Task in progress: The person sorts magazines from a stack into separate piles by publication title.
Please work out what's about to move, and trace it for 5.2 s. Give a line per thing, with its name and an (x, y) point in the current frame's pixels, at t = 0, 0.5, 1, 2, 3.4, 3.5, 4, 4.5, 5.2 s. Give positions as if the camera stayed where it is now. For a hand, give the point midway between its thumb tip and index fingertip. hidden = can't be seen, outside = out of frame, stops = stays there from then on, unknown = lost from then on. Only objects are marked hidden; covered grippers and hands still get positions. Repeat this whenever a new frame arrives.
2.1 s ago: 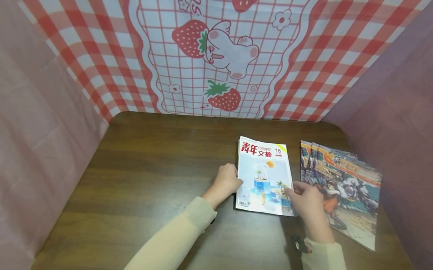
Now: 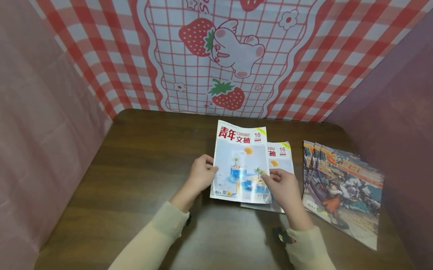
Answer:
white magazine with red title, issue 16: (241, 162) (223, 162) (211, 163) (209, 166) stops
left hand: (221, 164) (203, 165) (192, 168) (189, 170) (221, 162) (226, 163) (246, 172) (250, 174) (248, 177)
right hand: (268, 173) (249, 171) (237, 170) (234, 173) (258, 167) (262, 167) (284, 172) (299, 177) (297, 182)

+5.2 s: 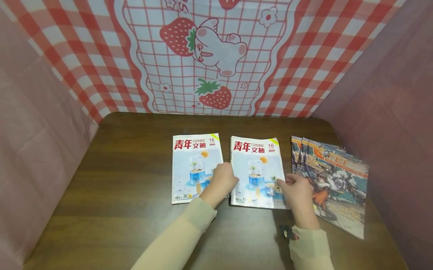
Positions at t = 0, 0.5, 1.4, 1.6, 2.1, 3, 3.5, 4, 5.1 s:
white magazine with red title, issue 16: (257, 171) (257, 171) (260, 172) (260, 172) (262, 164) (245, 162) (228, 163) (210, 164) (196, 167)
left hand: (238, 175) (239, 177) (242, 172) (243, 169) (244, 165) (226, 164) (208, 166) (191, 169) (178, 172)
right hand: (286, 177) (285, 177) (285, 177) (285, 177) (287, 173) (273, 168) (255, 167) (238, 169) (223, 170)

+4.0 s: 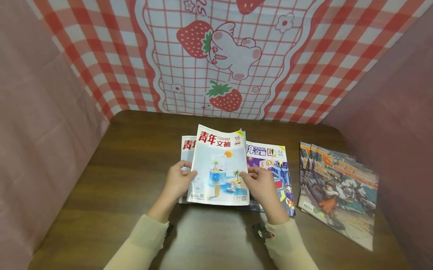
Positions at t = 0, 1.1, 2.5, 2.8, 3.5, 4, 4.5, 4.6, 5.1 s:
white magazine with red title, issue 16: (219, 166) (205, 168) stops
left hand: (200, 170) (187, 172) (201, 164) (217, 164) (245, 167) (247, 173) (247, 176) (248, 175) (251, 176)
right hand: (246, 171) (231, 172) (246, 169) (256, 168) (283, 172) (294, 177) stops

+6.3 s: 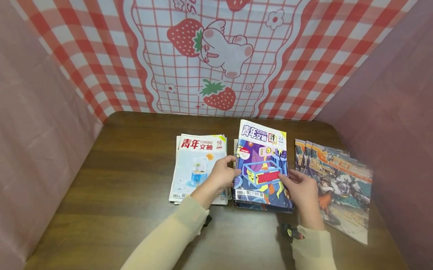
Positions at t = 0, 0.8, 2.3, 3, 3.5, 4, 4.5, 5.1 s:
purple illustrated magazine, issue 22: (262, 165) (251, 161) (212, 157) (195, 157) (178, 159) (162, 160) (148, 163) (133, 167)
left hand: (245, 165) (232, 162) (192, 164) (176, 164) (159, 166) (145, 168) (130, 172) (116, 176)
right hand: (287, 171) (279, 169) (241, 161) (225, 161) (208, 158) (192, 158) (178, 161) (164, 162)

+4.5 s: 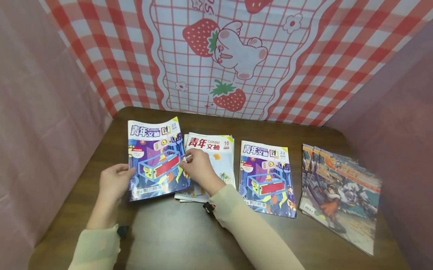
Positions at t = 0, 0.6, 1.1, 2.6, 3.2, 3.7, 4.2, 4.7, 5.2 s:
purple illustrated magazine, issue 22: (157, 160) (142, 164) (139, 166) stops
left hand: (139, 168) (125, 171) (122, 175) (115, 172) (127, 158) (143, 155) (157, 154) (173, 153) (199, 156)
right hand: (187, 160) (173, 160) (171, 162) (175, 161) (179, 156) (186, 155) (199, 152) (219, 152) (241, 156)

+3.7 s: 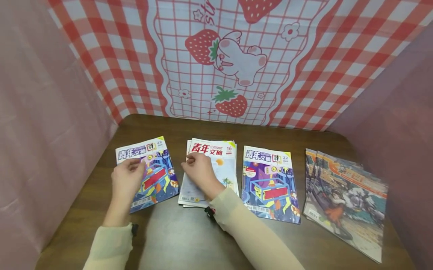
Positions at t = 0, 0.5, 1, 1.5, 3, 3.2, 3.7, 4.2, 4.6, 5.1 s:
left hand: (147, 160) (161, 158) (176, 158) (201, 160) (252, 172) (252, 175) (254, 178) (254, 175) (252, 174) (253, 182)
right hand: (189, 160) (201, 157) (221, 156) (243, 160) (293, 176) (296, 179) (298, 182) stops

